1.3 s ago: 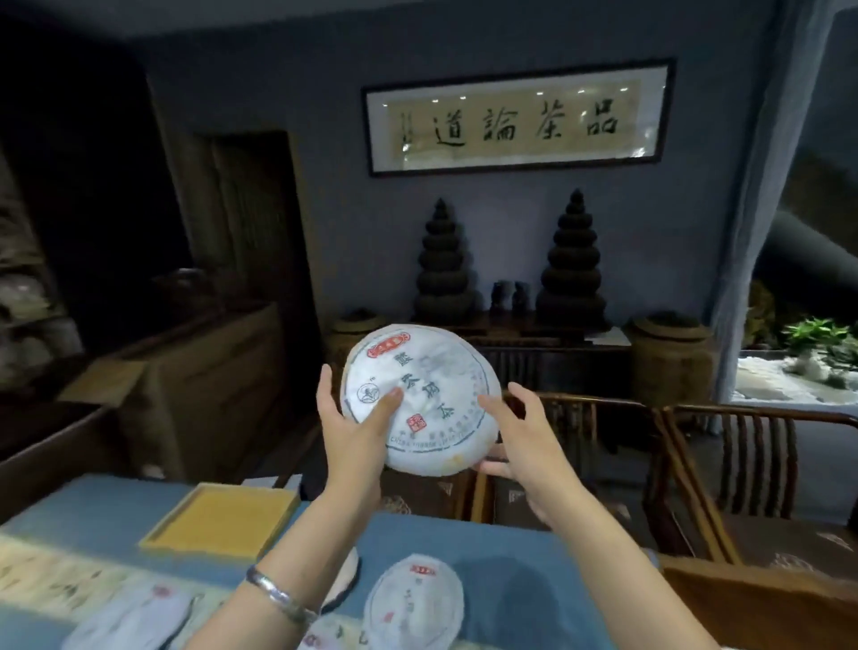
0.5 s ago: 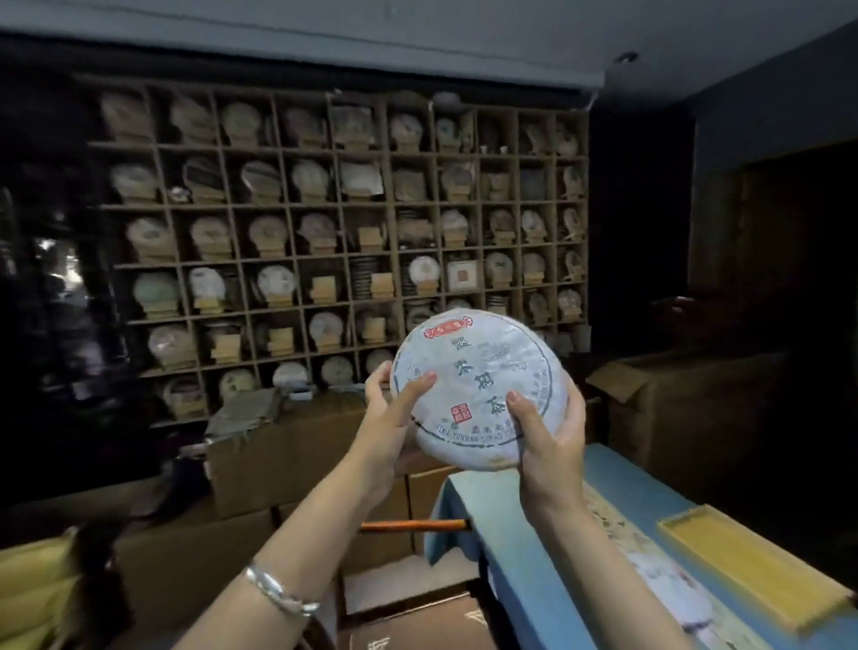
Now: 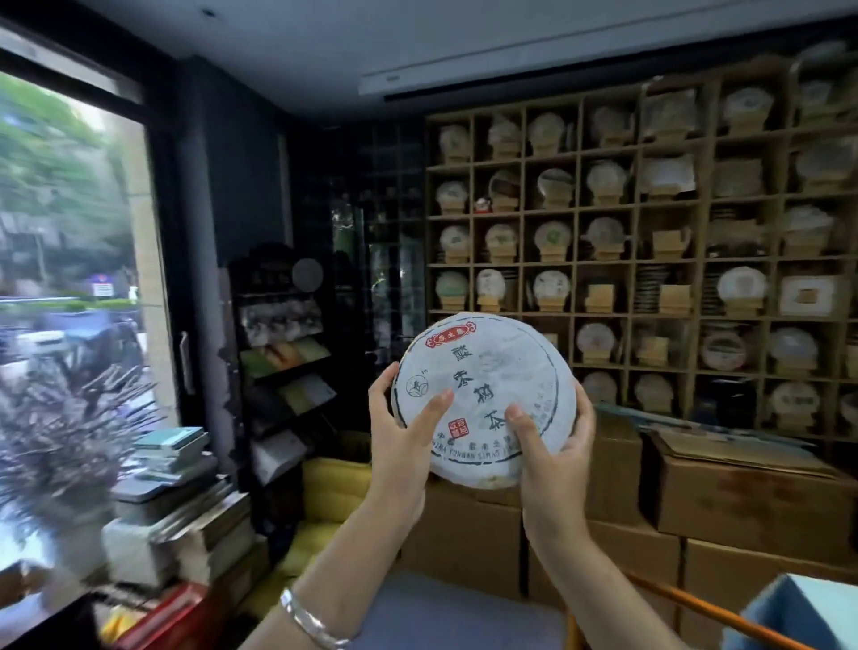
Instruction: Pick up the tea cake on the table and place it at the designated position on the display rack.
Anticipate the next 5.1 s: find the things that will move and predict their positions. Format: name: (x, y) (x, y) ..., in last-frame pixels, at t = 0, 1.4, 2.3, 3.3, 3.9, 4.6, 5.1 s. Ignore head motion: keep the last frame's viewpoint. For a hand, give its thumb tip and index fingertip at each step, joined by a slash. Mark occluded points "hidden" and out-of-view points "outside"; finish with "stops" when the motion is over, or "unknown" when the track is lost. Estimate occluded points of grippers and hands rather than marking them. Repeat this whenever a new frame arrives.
white paper-wrapped tea cake with red label: (484, 399) (384, 320) (444, 306) (484, 314) (504, 331) (509, 332) (508, 319)
left hand: (457, 393)/(405, 364) (371, 314)/(362, 304) (437, 305)/(425, 297) (474, 311)/(473, 303) (486, 344)/(478, 340) (489, 350)/(486, 345) (490, 340)/(493, 338)
right hand: (510, 408)/(564, 376) (395, 315)/(404, 305) (450, 305)/(462, 297) (491, 314)/(499, 308) (510, 329)/(516, 323) (515, 329)/(522, 324) (513, 318)/(521, 311)

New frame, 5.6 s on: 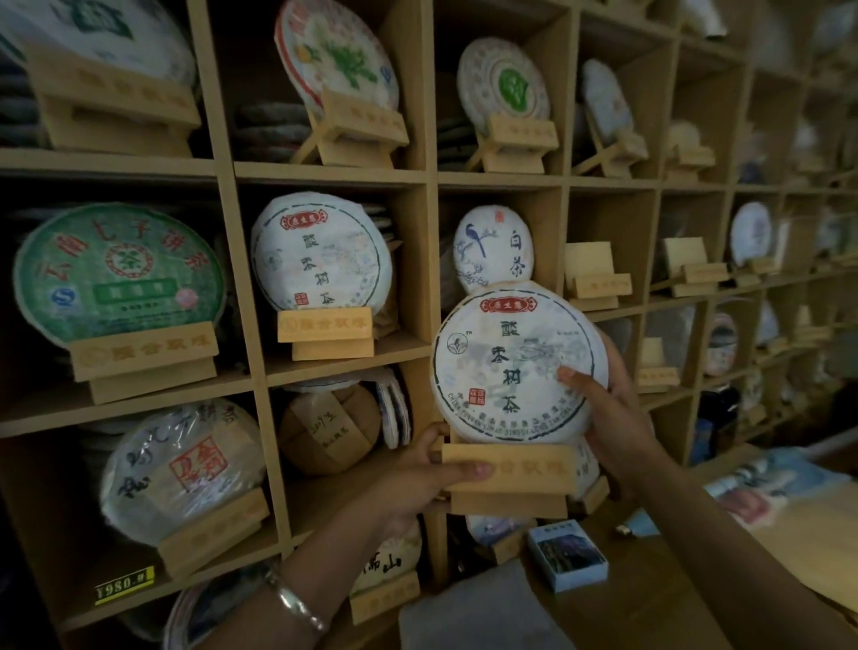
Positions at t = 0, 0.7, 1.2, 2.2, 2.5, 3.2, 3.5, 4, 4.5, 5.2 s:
white paper-wrapped tea cake with red label: (519, 366) (500, 379) (444, 409) (381, 433) (375, 434) (368, 433) (369, 431) (370, 430) (375, 424) (375, 424)
wooden tea cake stand: (508, 476) (506, 498) (444, 516) (368, 494) (365, 488) (360, 487) (360, 487) (359, 487) (361, 487) (395, 498)
left hand: (492, 470)/(471, 432) (485, 485)/(464, 433) (429, 503)/(407, 460) (357, 492)/(337, 465) (355, 485)/(340, 457) (350, 477)/(316, 460) (354, 476)/(309, 465) (347, 484)/(301, 475) (343, 497)/(333, 483) (836, 592)/(825, 573)
right hand: (560, 368)/(572, 322) (575, 346)/(551, 358) (479, 392)/(473, 386) (397, 407)/(395, 404) (393, 409)/(393, 404) (387, 410)/(392, 406) (388, 409)/(397, 406) (387, 416)/(401, 409) (440, 438)/(443, 424) outside

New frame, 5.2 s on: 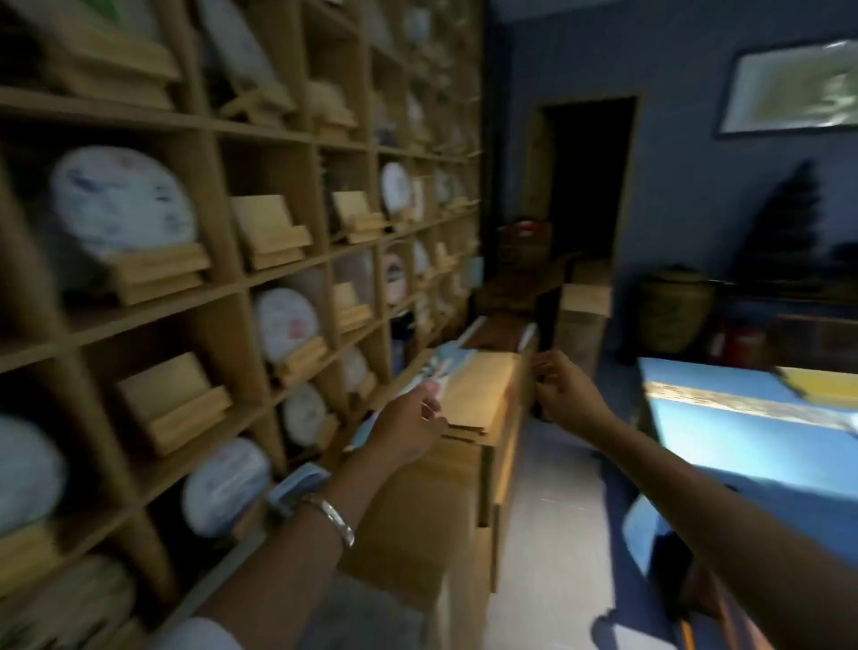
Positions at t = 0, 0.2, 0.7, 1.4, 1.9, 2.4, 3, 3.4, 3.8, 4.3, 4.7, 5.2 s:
left hand: (443, 418)/(438, 410) (617, 427)/(613, 420) outside outside outside outside outside outside outside outside outside outside
right hand: (536, 388)/(533, 366) (766, 412)/(756, 386) outside unknown

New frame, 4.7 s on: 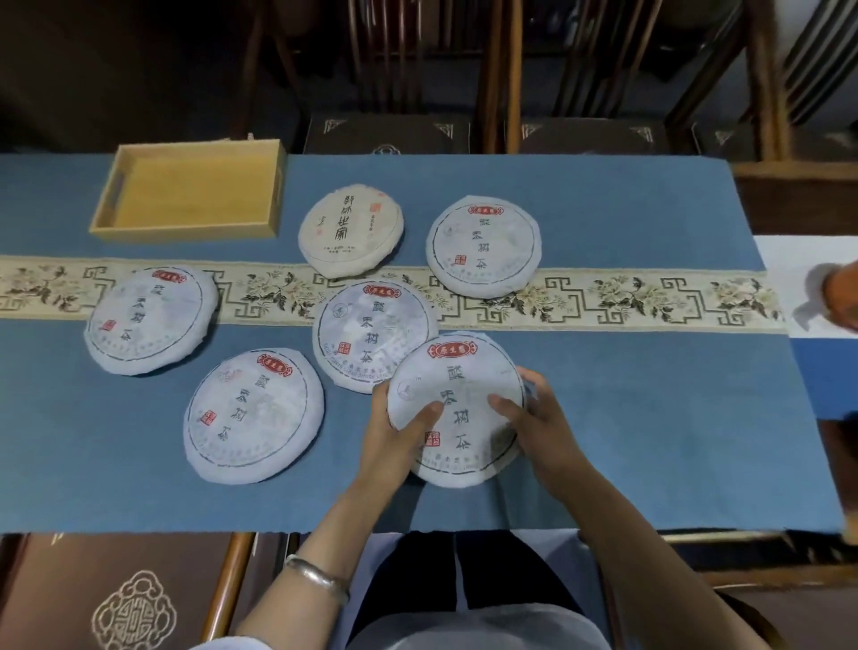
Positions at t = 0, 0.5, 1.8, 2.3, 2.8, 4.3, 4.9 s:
white paper-wrapped tea cake with red label: (456, 409) (420, 334) (55, 326) outside (15, 348) hidden hidden
left hand: (436, 405)/(413, 380) (405, 339)/(336, 274) outside outside outside unknown
right hand: (489, 398)/(503, 373) (470, 318)/(487, 268) (89, 327)/(145, 162) outside outside unknown

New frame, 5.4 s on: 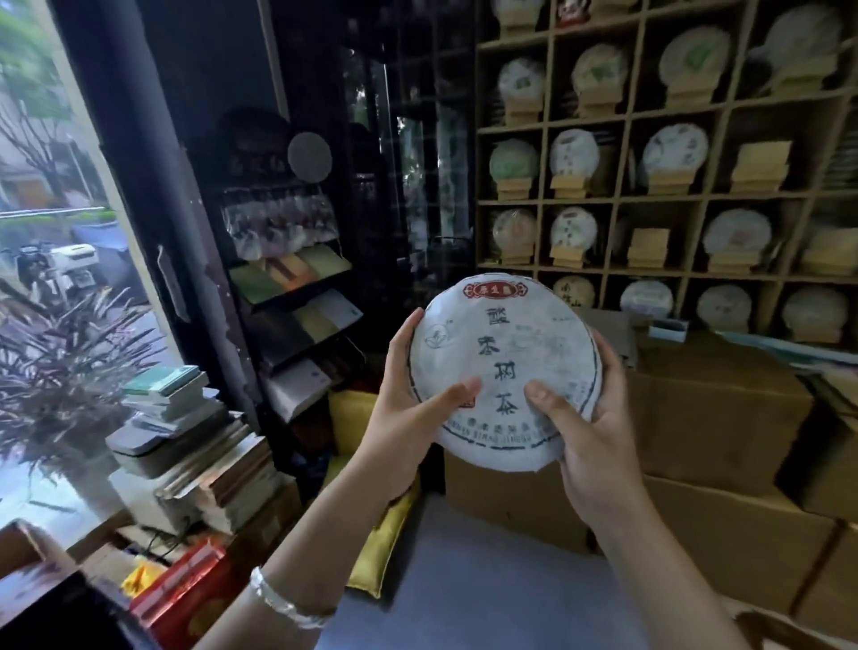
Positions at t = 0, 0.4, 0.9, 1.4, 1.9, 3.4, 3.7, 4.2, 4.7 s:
white paper-wrapped tea cake with red label: (504, 371) (603, 308) (655, 237) (657, 230) (692, 216) (688, 227) (687, 229) (693, 220) (710, 201)
wooden tea cake stand: (648, 248) (648, 248) (648, 248) (648, 248) hidden (639, 253) (640, 253) (646, 244) (684, 238)
left hand: (478, 383)/(430, 312) (579, 312)/(546, 261) (639, 231)/(625, 206) (644, 224)/(631, 206) (684, 213)/(668, 197) (638, 262)/(621, 246) (642, 261)/(632, 254) (646, 248)/(637, 247) (674, 236)/(670, 237)
right hand: (525, 386)/(580, 327) (618, 318)/(678, 275) (672, 239)/(715, 215) (682, 227)/(696, 213) (708, 218)/(719, 202) (697, 226)/(709, 217) (697, 229)/(709, 219) (703, 220)/(716, 209) (720, 204)/(737, 188)

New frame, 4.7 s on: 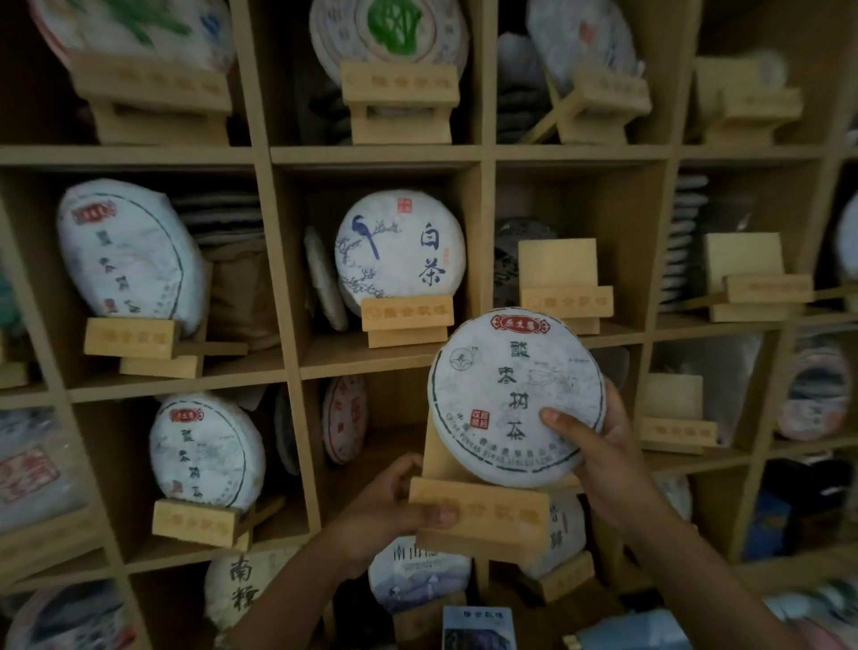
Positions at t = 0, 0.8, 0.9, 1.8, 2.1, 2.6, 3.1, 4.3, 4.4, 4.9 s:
white paper-wrapped tea cake with red label: (516, 397) (507, 407) (511, 415) (466, 408) (436, 413) (407, 439) (395, 445) (392, 423) stops
wooden tea cake stand: (477, 507) (497, 510) (496, 518) (469, 518) (441, 512) (409, 527) (400, 522) (398, 479) stops
left hand: (453, 526)/(441, 487) (479, 512)/(462, 460) (477, 521)/(461, 466) (447, 526)/(429, 465) (422, 523)/(406, 469) (394, 534)/(380, 485) (391, 528)/(375, 485) (387, 478)/(365, 453) (387, 478)/(364, 453) (366, 500)/(344, 475)
right hand: (547, 416)/(567, 360) (539, 408)/(567, 372) (548, 389)/(568, 370) (520, 366)/(506, 378) (523, 384)/(510, 384) (456, 438)/(461, 423) (438, 442)/(446, 424) (426, 420)/(431, 409) (426, 420)/(434, 405) (427, 427)/(442, 401)

